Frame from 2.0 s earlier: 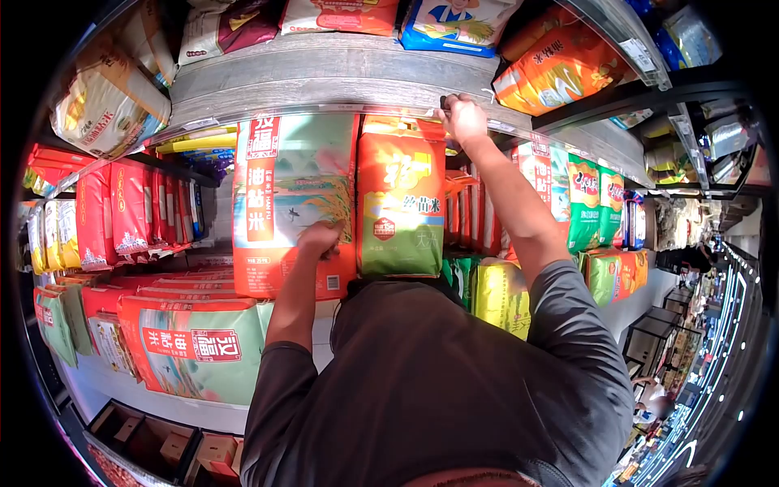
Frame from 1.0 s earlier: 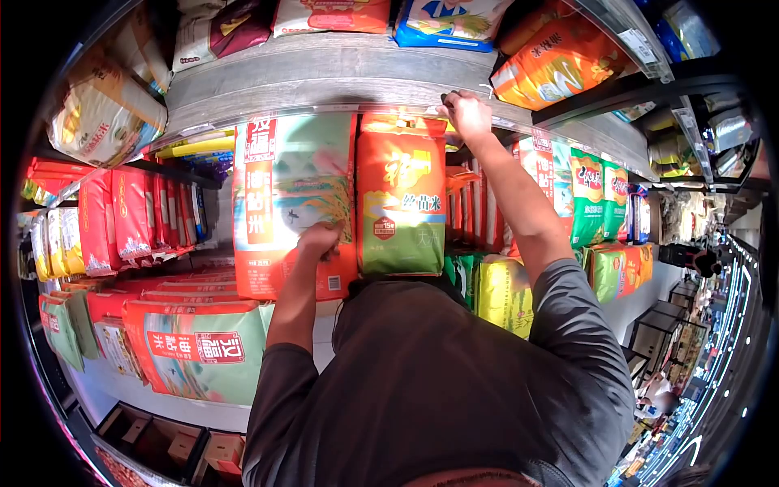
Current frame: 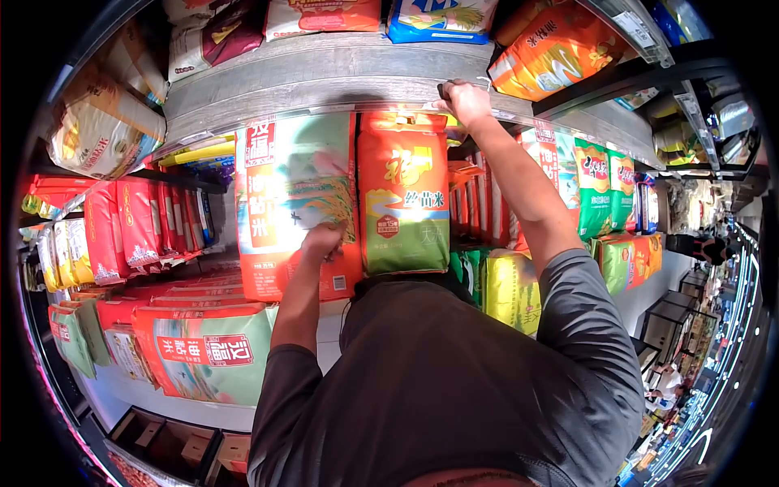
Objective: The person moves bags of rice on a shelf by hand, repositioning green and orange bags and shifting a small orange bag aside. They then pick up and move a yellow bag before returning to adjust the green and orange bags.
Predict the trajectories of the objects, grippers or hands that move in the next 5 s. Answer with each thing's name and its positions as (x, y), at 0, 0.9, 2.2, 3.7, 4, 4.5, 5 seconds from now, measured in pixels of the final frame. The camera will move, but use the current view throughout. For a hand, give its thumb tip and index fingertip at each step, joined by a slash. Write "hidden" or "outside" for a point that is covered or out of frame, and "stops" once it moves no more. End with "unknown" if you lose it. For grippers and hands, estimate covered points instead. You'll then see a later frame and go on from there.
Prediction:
left hand: (347, 218)/(338, 239) (348, 218)/(340, 238) (349, 223)/(341, 243) (393, 371)/(390, 369) (413, 389)/(411, 382) outside outside
right hand: (437, 101)/(449, 94) (508, 121)/(503, 102) (500, 292)/(509, 282) (490, 353)/(509, 335) (482, 375)/(489, 373) outside outside

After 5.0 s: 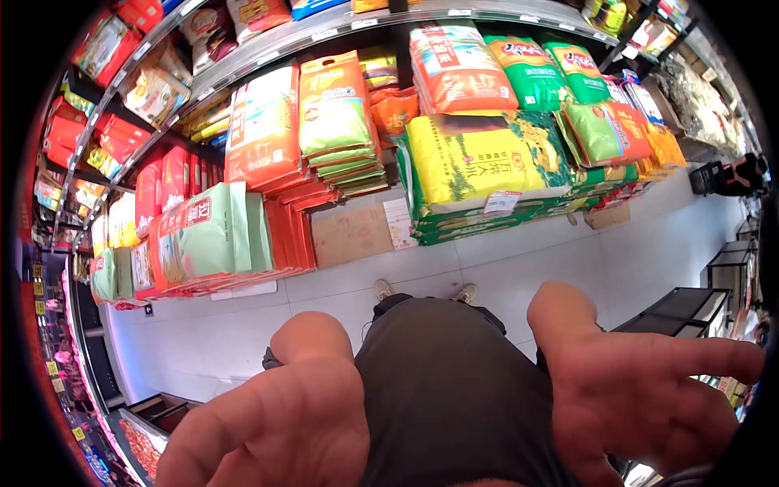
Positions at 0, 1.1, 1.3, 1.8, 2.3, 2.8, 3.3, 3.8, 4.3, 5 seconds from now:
orange and green rice bag: (607, 131) (607, 131) (607, 131) (607, 131) (613, 133) (598, 139) (599, 138) (604, 164) (604, 167) (610, 166)
left hand: outside (482, 248)/(479, 245) (491, 249)/(484, 253) (565, 169)/(569, 169) (595, 154)/(587, 152) (575, 151)/(571, 153) (579, 150)/(579, 153) (586, 179)/(582, 180) (591, 179)/(589, 180) (609, 179)/(607, 182)

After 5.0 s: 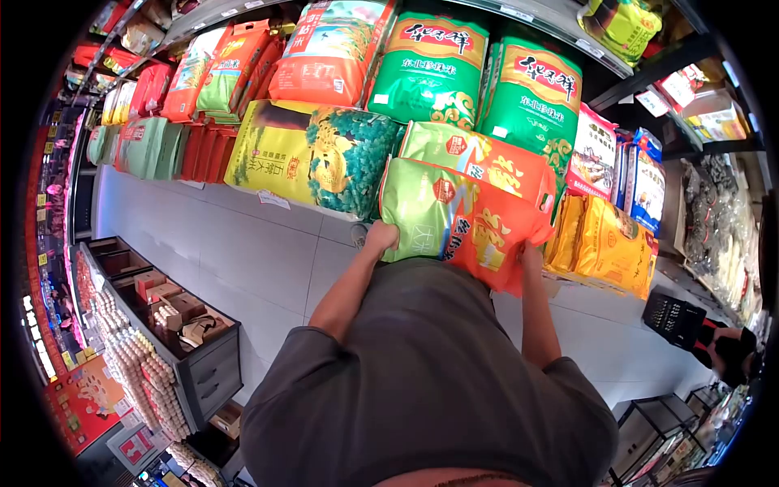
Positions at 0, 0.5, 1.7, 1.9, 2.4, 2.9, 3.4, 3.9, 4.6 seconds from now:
orange and green rice bag: (460, 224) (377, 198) (282, 136) stops
orange and green rice bag: (481, 158) (481, 158) (481, 158) (481, 158) (468, 182) (471, 186) (451, 204) (463, 225) (485, 192)
left hand: (394, 237)/(391, 239) (320, 198)/(320, 197) (287, 145)/(279, 127) (309, 161)/(298, 142) (356, 236)/(357, 228) (349, 242)/(356, 240) (381, 204)/(390, 211) (387, 194)/(406, 196) (415, 156)/(422, 174)
right hand: (525, 236)/(521, 246) (457, 201)/(448, 209) (404, 190)/(404, 188) (493, 214)/(501, 204) (542, 193)/(549, 196) (528, 195)/(529, 199) (491, 224)/(492, 231) (491, 221)/(492, 226) (562, 190)/(559, 194)

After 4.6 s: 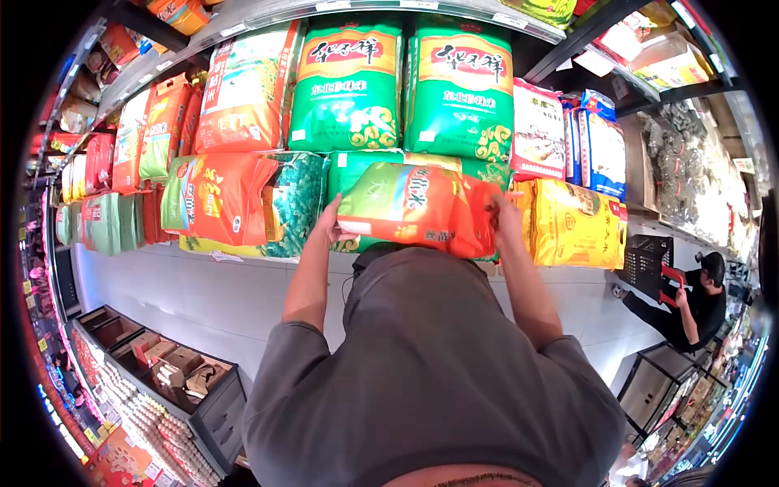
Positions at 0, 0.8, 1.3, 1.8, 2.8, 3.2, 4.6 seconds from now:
left hand: (338, 191)/(352, 204) (378, 202)/(382, 206) (353, 204)/(360, 204) (352, 200)/(353, 208) (349, 195)/(348, 210) (349, 194)/(348, 207) (353, 200)/(354, 218)
right hand: (495, 193)/(493, 198) (481, 239)/(491, 228) (498, 219)/(497, 216) (491, 216)/(486, 219) (486, 210)/(481, 211) (487, 207)/(478, 207) (486, 216)/(478, 216)

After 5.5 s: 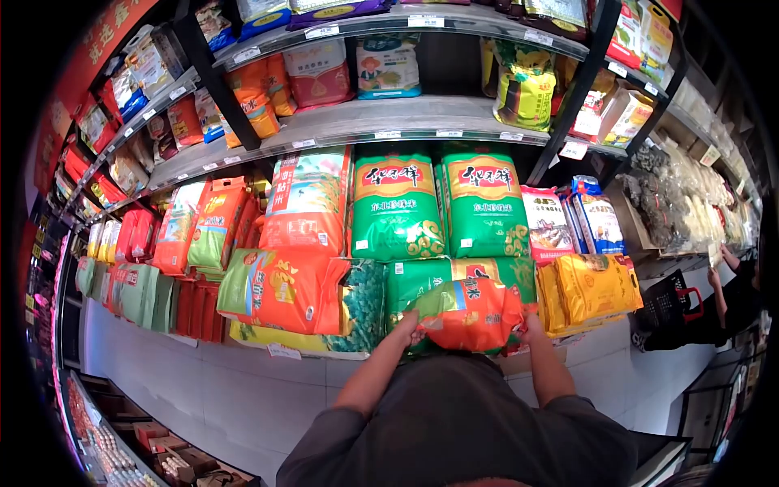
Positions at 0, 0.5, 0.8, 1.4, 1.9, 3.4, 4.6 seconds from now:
orange and green rice bag: (466, 314) (469, 316) (469, 315) (465, 318) (461, 334) (375, 415) (224, 384)
left hand: (416, 304)/(426, 321) (409, 316)/(423, 329) (406, 326)/(414, 326) (416, 311)/(409, 317) (414, 321)/(408, 328) (335, 429)/(335, 426) (209, 409)/(222, 419)
right hand: (522, 306)/(518, 302) (527, 315)/(522, 311) (528, 314)/(524, 312) (511, 316)/(513, 316) (507, 333)/(512, 344) (416, 394)/(425, 404) (232, 349)/(241, 356)

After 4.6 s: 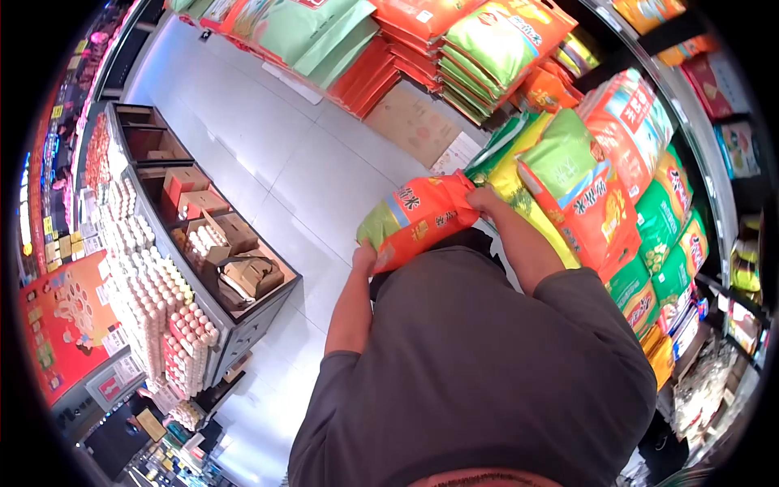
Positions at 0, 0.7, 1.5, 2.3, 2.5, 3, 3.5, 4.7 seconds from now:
orange and green rice bag: (417, 219) (397, 163) outside (514, 13) (511, 10) (515, 14) (518, 18) (520, 20)
left hand: (363, 234)/(367, 249) (340, 165)/(343, 184) (434, 2)/(445, 16) (458, 14)/(457, 12) (455, 18)/(447, 19) (470, 13)/(466, 20) (473, 20)/(457, 21) (467, 82)/(466, 82)
right hand: (467, 192)/(474, 207) (453, 143)/(454, 156) outside (517, 43)/(510, 48) (520, 33)/(522, 39) (524, 59)/(527, 65) (522, 69)/(510, 73) (597, 134)/(596, 145)

